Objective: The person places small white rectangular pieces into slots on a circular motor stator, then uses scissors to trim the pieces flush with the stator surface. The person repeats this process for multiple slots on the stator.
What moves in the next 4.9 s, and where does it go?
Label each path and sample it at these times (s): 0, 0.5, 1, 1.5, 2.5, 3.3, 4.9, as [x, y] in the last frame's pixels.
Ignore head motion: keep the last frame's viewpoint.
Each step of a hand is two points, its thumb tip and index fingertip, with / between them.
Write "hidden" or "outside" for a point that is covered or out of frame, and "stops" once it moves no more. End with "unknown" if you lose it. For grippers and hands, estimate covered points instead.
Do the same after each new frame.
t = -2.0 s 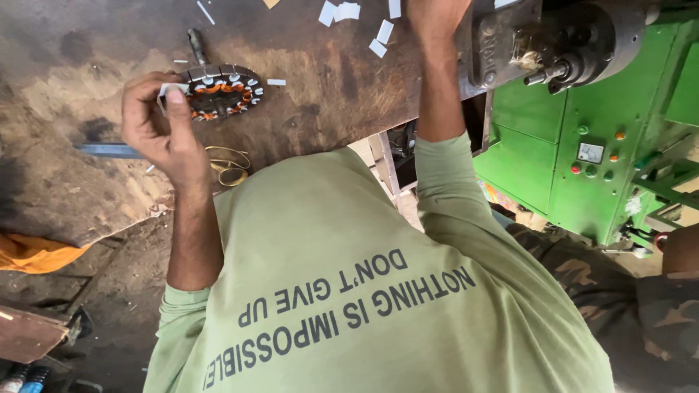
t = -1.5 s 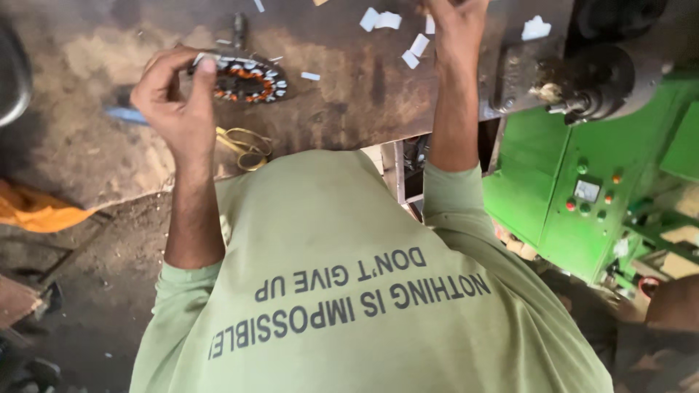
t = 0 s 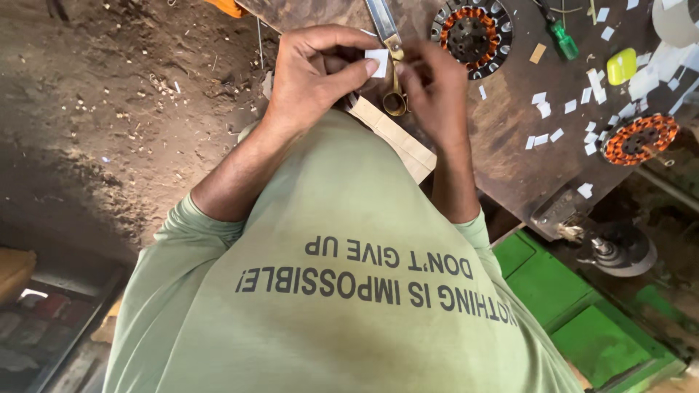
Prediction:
brass-handled scissors: [392, 49] [398, 97] [426, 100] [440, 103] [498, 40] [535, 55] [414, 100]
small white insulation piece: [376, 62] [373, 26] [441, 10] [461, 25] [454, 46] [466, 47] hidden
left hand: [371, 64]/[374, 42] [371, 27]/[370, 9] [430, 1]/[420, 6] [445, 11]/[434, 29] [450, 55]/[454, 40] [450, 52]/[457, 30] unknown
right hand: [398, 71]/[400, 50] [403, 109]/[398, 120] [447, 166]/[414, 142] [433, 150]/[433, 151] [462, 50]/[479, 31] [517, 118]/[487, 109] [402, 126]/[412, 125]

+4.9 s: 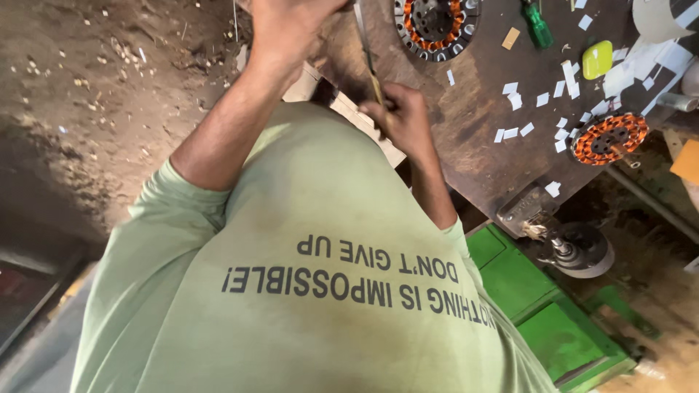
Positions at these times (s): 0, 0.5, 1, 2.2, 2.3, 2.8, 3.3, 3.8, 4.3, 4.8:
dark stator with orange windings and white inserts: [435, 19] [435, 19] [541, 50] outside outside outside outside outside outside [513, 35]
brass-handled scissors: [372, 74] [376, 2] stops
small white insulation piece: hidden [395, 66] [515, 58] [524, 15] [523, 16] [522, 25] [528, 22] [535, 2] hidden hidden
right hand: [358, 102]/[370, 102] [398, 71]/[407, 56] [507, 69]/[519, 62] [538, 63]/[544, 60] [545, 68]/[548, 64] [544, 58]/[536, 42] [548, 58]/[530, 45] [549, 65]/[552, 39] [548, 74]/[557, 51] [513, 66]/[540, 43]

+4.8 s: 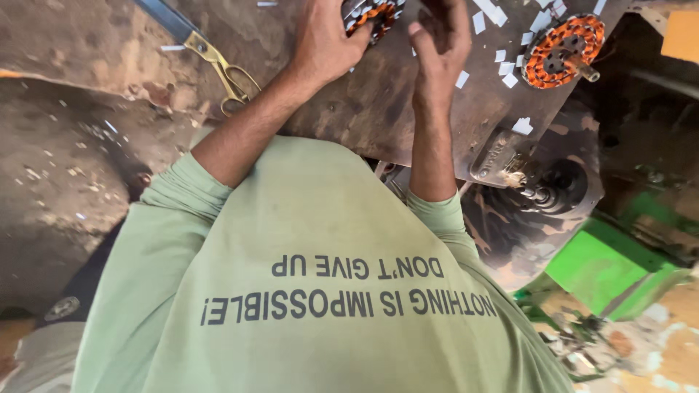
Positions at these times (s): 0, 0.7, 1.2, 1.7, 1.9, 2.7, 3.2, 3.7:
dark stator with orange windings and white inserts: [371, 15] [419, 111] [379, 227] [318, 320] [325, 328] [418, 370] hidden hidden
small white insulation piece: hidden [459, 84] [459, 122] [377, 4] outside [382, 47] hidden hidden
orange-wound stator with shaft: [564, 51] hidden hidden hidden hidden hidden outside outside
left hand: [365, 24]/outside [399, 105]/[463, 95] [409, 148]/[443, 134] [363, 11]/[386, 3] outside [374, 54]/[388, 45] [322, 61]/[336, 41] [311, 67]/[313, 36]
right hand: [416, 28]/outside [447, 74]/[425, 50] [383, 240]/[386, 236] [328, 334]/[325, 330] [336, 339]/[336, 337] [464, 207]/[479, 206] outside outside

